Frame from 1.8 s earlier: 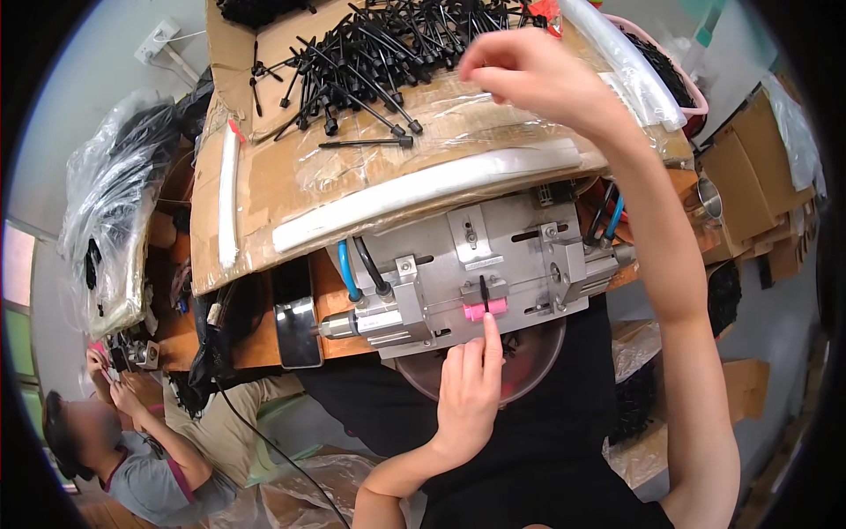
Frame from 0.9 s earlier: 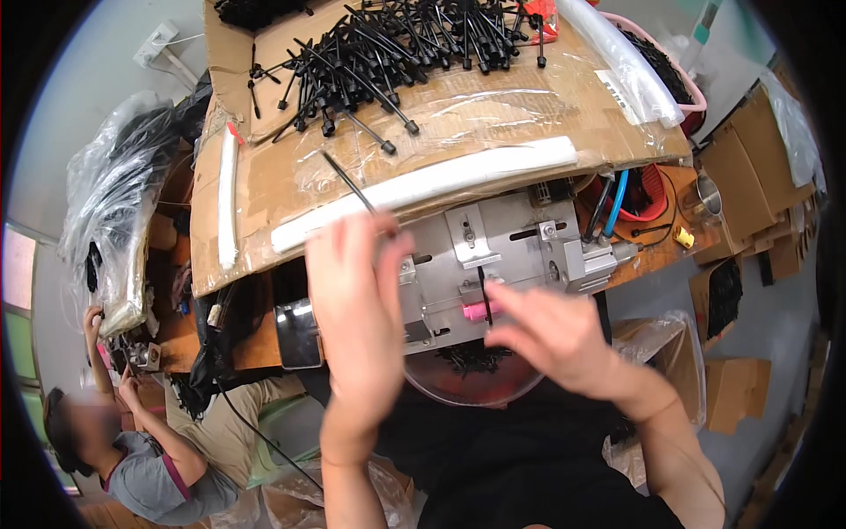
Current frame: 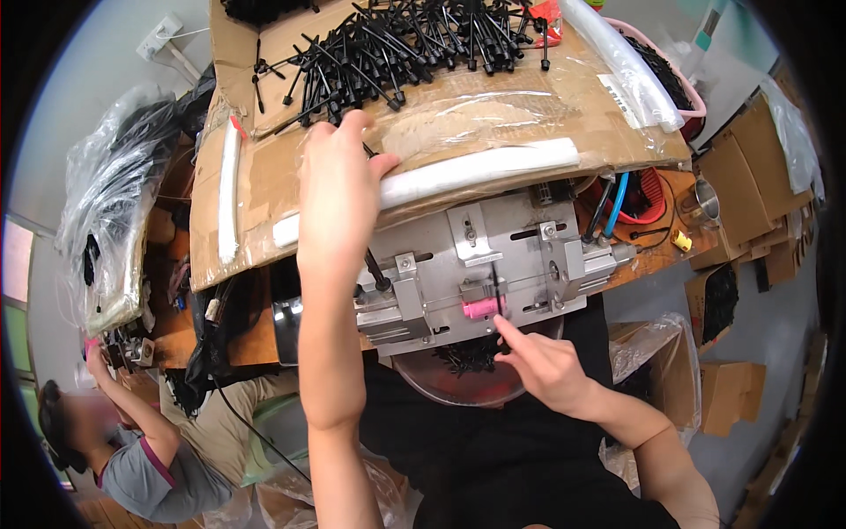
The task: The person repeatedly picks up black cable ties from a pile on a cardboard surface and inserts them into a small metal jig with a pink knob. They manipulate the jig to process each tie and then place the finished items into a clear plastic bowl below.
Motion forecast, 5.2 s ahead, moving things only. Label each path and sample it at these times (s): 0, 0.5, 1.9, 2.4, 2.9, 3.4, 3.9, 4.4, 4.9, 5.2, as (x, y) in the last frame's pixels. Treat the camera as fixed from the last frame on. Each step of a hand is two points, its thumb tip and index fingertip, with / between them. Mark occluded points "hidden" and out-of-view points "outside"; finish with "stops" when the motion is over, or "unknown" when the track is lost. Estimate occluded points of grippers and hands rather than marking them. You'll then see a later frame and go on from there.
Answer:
black cable tie: (364, 143) (473, 286) hidden hidden hidden hidden hidden hidden hidden hidden
black cable tie: hidden hidden (333, 115) (484, 287) (489, 306) hidden hidden hidden hidden hidden
black cable tie: hidden hidden (446, 54) (606, 110) (506, 299) (491, 300) hidden hidden hidden hidden
black cable tie: hidden hidden (433, 123) (433, 123) (433, 123) (416, 175) (486, 288) hidden hidden hidden
black cable tie: hidden hidden (461, 103) (461, 103) (461, 103) (461, 103) (515, 83) (490, 298) hidden hidden
black cable tie: hidden hidden (448, 120) (448, 120) (448, 120) (448, 120) (448, 120) (410, 132) (478, 289) hidden
left hand: (375, 150)/(360, 120) (486, 352)/(485, 307) (324, 167)/(331, 148) (492, 349)/(490, 300) (457, 210)/(453, 154) (435, 249)/(431, 192) (495, 350)/(495, 301) (406, 175)/(408, 154) (485, 360)/(480, 308) (494, 348)/(492, 300)
right hand: (504, 353)/(499, 313) (507, 352)/(510, 300) (478, 70)/(466, 63) (649, 165)/(626, 138) (505, 356)/(508, 310) (505, 304)/(509, 253) (527, 119)/(519, 103) (503, 350)/(494, 312) (478, 175)/(464, 153) (474, 123)/(467, 114)

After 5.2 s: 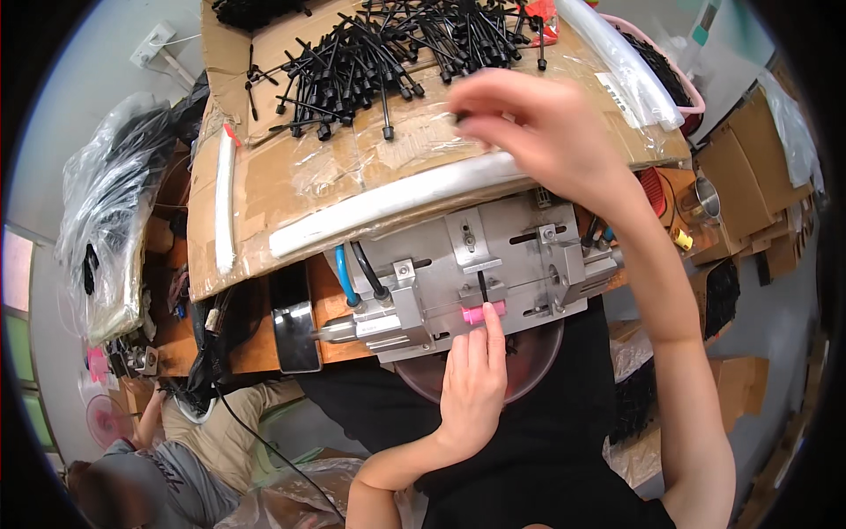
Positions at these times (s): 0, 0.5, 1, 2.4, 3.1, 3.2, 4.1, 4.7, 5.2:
black cable tie: (456, 116) (486, 303) hidden hidden hidden hidden hidden hidden hidden
black cable tie: (385, 108) (381, 106) (480, 294) hidden hidden hidden hidden hidden hidden
black cable tie: hidden hidden hidden (407, 202) (490, 309) hidden hidden hidden hidden
black cable tie: hidden hidden hidden (538, 54) (515, 296) (490, 305) hidden hidden hidden
black cable tie: hidden hidden hidden (426, 122) (426, 122) (423, 126) (482, 294) hidden hidden
black cable tie: hidden hidden hidden (394, 115) (394, 115) (394, 115) (394, 115) (379, 179) (485, 289)
black cable tie: hidden hidden hidden (404, 116) (404, 116) (404, 116) (404, 116) (415, 87) (621, 119)
left hand: (495, 353)/(491, 305) (389, 144)/(389, 121) (492, 364)/(488, 311) (423, 311)/(413, 242) (474, 224)/(457, 166) (461, 158)/(443, 125) (481, 369)/(489, 309) (390, 250)/(392, 213) (490, 352)/(490, 305)
right hand: (467, 127)/(460, 118) (497, 355)/(490, 318) (529, 347)/(541, 303) (547, 94)/(539, 65) (514, 359)/(519, 316) (494, 363)/(495, 320) (545, 334)/(550, 289) (431, 100)/(421, 91) (638, 210)/(628, 182)

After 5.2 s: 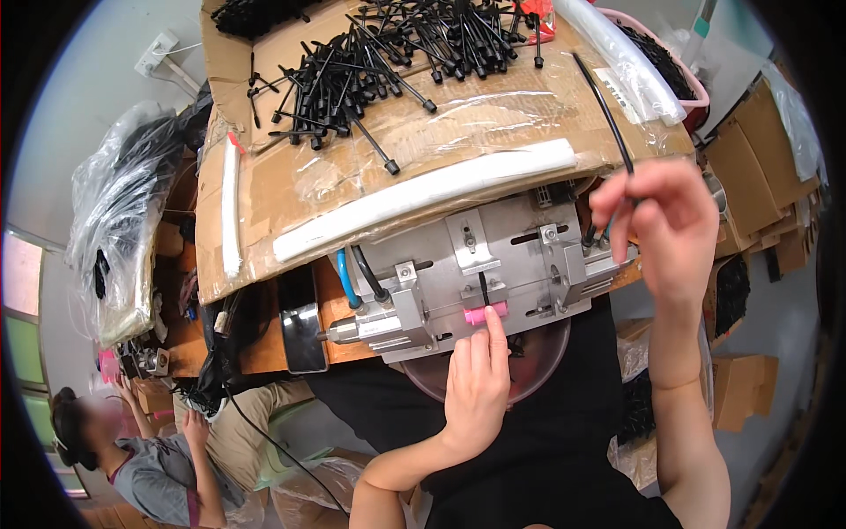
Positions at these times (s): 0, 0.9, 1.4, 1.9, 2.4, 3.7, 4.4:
black cable tie: (371, 142) (471, 297) hidden hidden hidden hidden hidden
black cable tie: (408, 87) (408, 87) (525, 195) (484, 302) hidden hidden hidden
black cable tie: hidden hidden hidden hidden hidden (497, 33) (494, 307)
black cable tie: hidden hidden hidden hidden hidden (352, 176) (372, 166)
left hand: (493, 353)/(491, 306) (499, 364)/(484, 315) (482, 335)/(481, 278) (324, 114)/(317, 87) (331, 119)/(328, 97) (501, 354)/(489, 312) (399, 167)/(366, 150)
right hand: (631, 209)/(620, 181) (427, 154)/(452, 114) (521, 293)/(517, 262) (492, 359)/(486, 314) (357, 65)/(353, 54) (530, 65)/(508, 26) (507, 359)/(499, 320)

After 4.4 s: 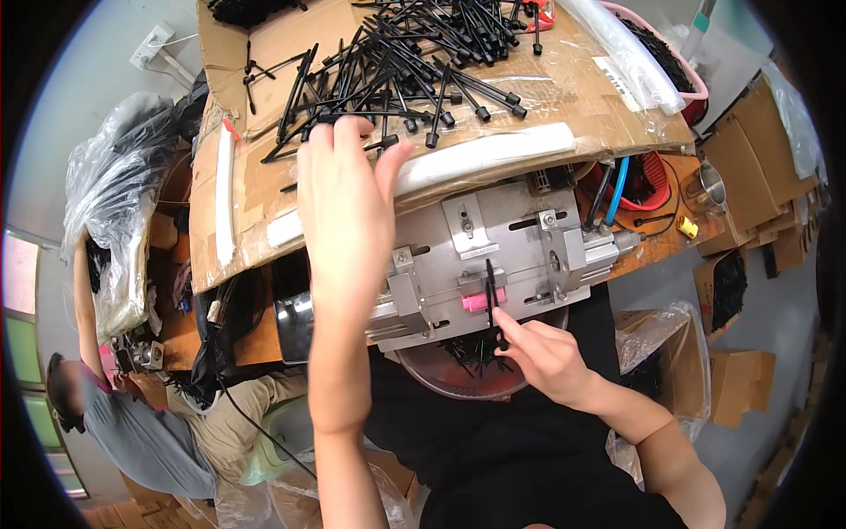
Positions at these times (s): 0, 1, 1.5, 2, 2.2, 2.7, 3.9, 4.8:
black cable tie: (370, 145) (471, 287) (477, 279) hidden hidden hidden hidden hidden
black cable tie: (320, 178) (320, 178) (320, 178) (340, 190) (366, 250) (480, 280) hidden hidden
black cable tie: hidden (485, 23) (552, 276) (483, 289) (477, 295) hidden hidden hidden
black cable tie: (484, 83) (484, 83) (484, 83) (484, 83) (484, 83) (526, 64) (481, 321) hidden
black cable tie: hidden hidden hidden hidden hidden (390, 127) (390, 127) (470, 282)
black cable tie: hidden hidden hidden hidden hidden (452, 90) (452, 90) (604, 90)
left hand: (397, 149)/(364, 132) (478, 364)/(481, 308) (481, 346)/(487, 291) (374, 192)/(363, 177) (420, 309)/(415, 287) (497, 340)/(490, 299) (396, 169)/(383, 134) (481, 354)/(481, 298)
right hand: (505, 347)/(498, 307) (540, 2)/outside (556, 313)/(555, 287) (500, 344)/(486, 305) (515, 282)/(523, 229) (551, 79)/(532, 79) (518, 217)/(488, 180) (658, 126)/(625, 103)

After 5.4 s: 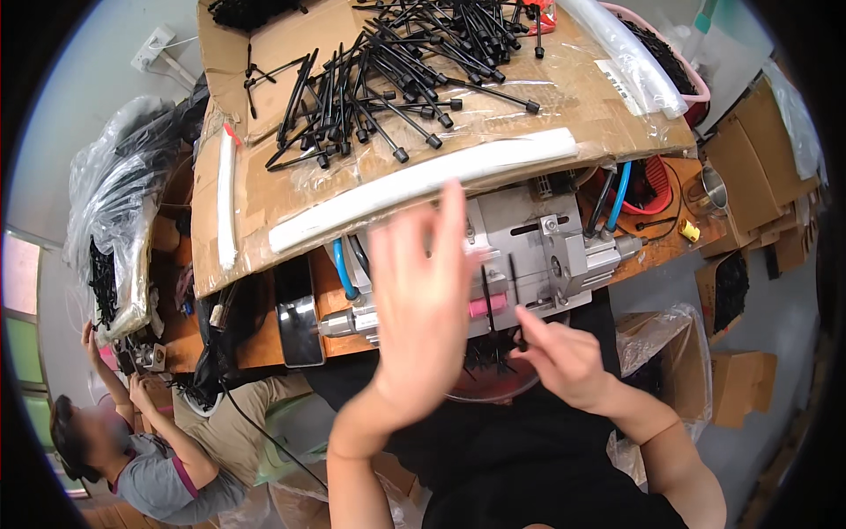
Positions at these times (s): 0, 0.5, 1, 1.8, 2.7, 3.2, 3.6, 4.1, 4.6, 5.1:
black cable tie: (516, 291) (481, 299) hidden hidden hidden hidden hidden hidden hidden hidden
black cable tie: (410, 123) (404, 148) (482, 286) hidden hidden hidden hidden hidden hidden hidden
black cable tie: hidden hidden (461, 83) (483, 294) hidden hidden hidden hidden hidden hidden
black cable tie: (382, 132) (382, 132) (382, 132) (416, 131) (451, 138) (479, 285) (480, 289) hidden hidden hidden
black cable tie: hidden hidden hidden hidden hidden (442, 244) (442, 244) (436, 272) (439, 269) (456, 368)
black cable tie: (498, 95) (498, 95) (498, 95) (498, 95) (483, 92) (584, 78) (556, 278) (483, 286) hidden hidden
left hand: (468, 253)/(454, 183) (415, 204)/(417, 180) (482, 360)/(488, 303) (435, 155)/(427, 138) (487, 150)/(451, 131) (493, 351)/(485, 306) (485, 359)/(484, 316) (445, 343)/(442, 307) (450, 329)/(450, 317) (464, 422)/(469, 396)
right hand: (516, 350)/(518, 305) (500, 332)/(494, 280) (495, 85)/(476, 80) (493, 349)/(482, 308) (515, 102)/(524, 91) (632, 105)/(600, 95) (538, 330)/(551, 277) (493, 357)/(485, 308) (412, 95)/(412, 85) (589, 8)/(548, 12)

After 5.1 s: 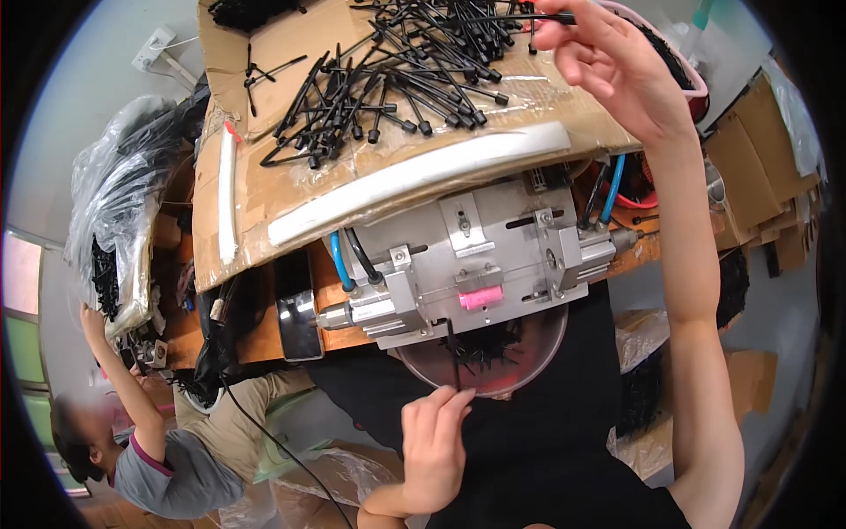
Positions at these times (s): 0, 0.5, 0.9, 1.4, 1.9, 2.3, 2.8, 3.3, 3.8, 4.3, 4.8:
black cable tie: (455, 357) (482, 277) (481, 283) hidden hidden hidden hidden hidden hidden hidden hidden
black cable tie: (522, 17) (618, 138) (519, 280) (482, 281) hidden hidden hidden hidden hidden hidden hidden
black cable tie: hidden hidden hidden hidden (399, 102) (363, 161) (482, 277) (491, 300) hidden hidden hidden
black cable tie: hidden hidden hidden hidden (462, 94) outside (607, 101) (506, 287) (487, 298) hidden hidden
black cable tie: hidden hidden hidden hidden hidden hidden (407, 107) (407, 107) (456, 255) (477, 274) hidden
left hand: (463, 413)/(468, 386) (482, 354)/(484, 294) (483, 352)/(472, 298) (462, 334)/(451, 268) (415, 124)/(420, 105) (378, 193)/(381, 172) (493, 338)/(489, 297) (460, 197)/(437, 131) (471, 336)/(466, 280) (486, 338)/(490, 286) (421, 110)/(411, 99)
right hand: (584, 6)/(545, 10) (689, 217)/(650, 185) (519, 344)/(523, 297) (500, 343)/(492, 296) (501, 95)/(505, 83) (554, 11)/outside (658, 147)/(627, 125) (507, 344)/(510, 299) (512, 345)/(521, 293) (539, 310)/(548, 271) (489, 112)/(481, 108)

